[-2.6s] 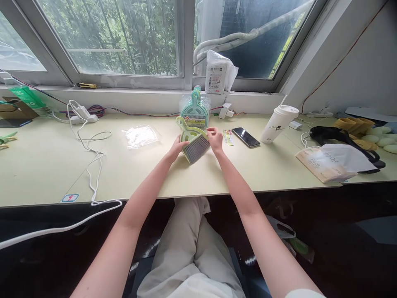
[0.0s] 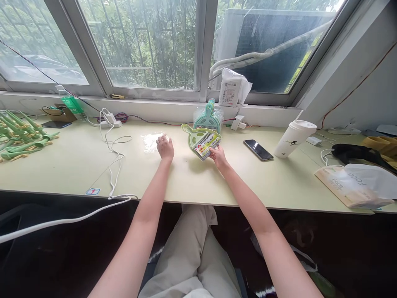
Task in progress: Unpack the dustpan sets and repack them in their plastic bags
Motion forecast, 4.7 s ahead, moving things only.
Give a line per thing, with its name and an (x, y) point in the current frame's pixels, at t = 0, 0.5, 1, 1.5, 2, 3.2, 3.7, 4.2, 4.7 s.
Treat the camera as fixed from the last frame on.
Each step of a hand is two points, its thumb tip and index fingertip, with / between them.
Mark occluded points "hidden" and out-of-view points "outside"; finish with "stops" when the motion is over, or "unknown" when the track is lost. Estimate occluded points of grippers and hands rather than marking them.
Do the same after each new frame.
light green dustpan and brush set: (203, 141) (198, 150) (199, 149) (201, 144) (201, 138) (207, 132) (210, 130) (207, 135) (199, 141)
colorful printed label card: (207, 145) (204, 151) (205, 149) (206, 146) (205, 140) (210, 138) (212, 137) (209, 142) (201, 146)
clear plastic bag: (153, 142) (173, 141) (176, 136) (180, 130) (186, 124) (207, 134) (210, 133) (207, 138) (199, 142)
left hand: (170, 141)/(170, 138) (176, 150)/(178, 148) unknown
right hand: (209, 148)/(212, 144) (206, 152)/(208, 146) (207, 152)/(209, 146) (208, 148)/(209, 145) (207, 144)/(208, 143) (210, 142)/(213, 139) (213, 141)/(216, 137) (212, 142)/(212, 141) (214, 145)/(213, 140)

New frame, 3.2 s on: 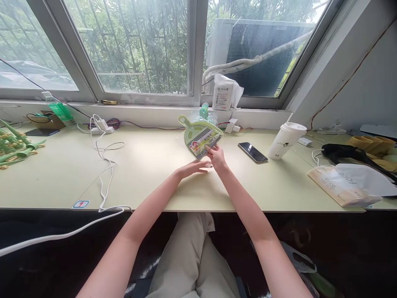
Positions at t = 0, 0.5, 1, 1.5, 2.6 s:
light green dustpan and brush set: (202, 137) (204, 135) (201, 139) (194, 145) (200, 140)
colorful printed label card: (204, 142) (207, 141) (203, 146) (195, 150) (200, 147)
clear plastic bag: (202, 139) (204, 138) (201, 142) (193, 147) (200, 142)
left hand: (207, 160)/(211, 154) (203, 153)/(206, 148) (197, 151)/(194, 145) (182, 151)/(185, 147) (188, 147)/(188, 148)
right hand: (205, 146)/(208, 143) (207, 146)/(210, 141) (207, 146)/(207, 146) (209, 149)/(207, 144) (214, 147)/(215, 142)

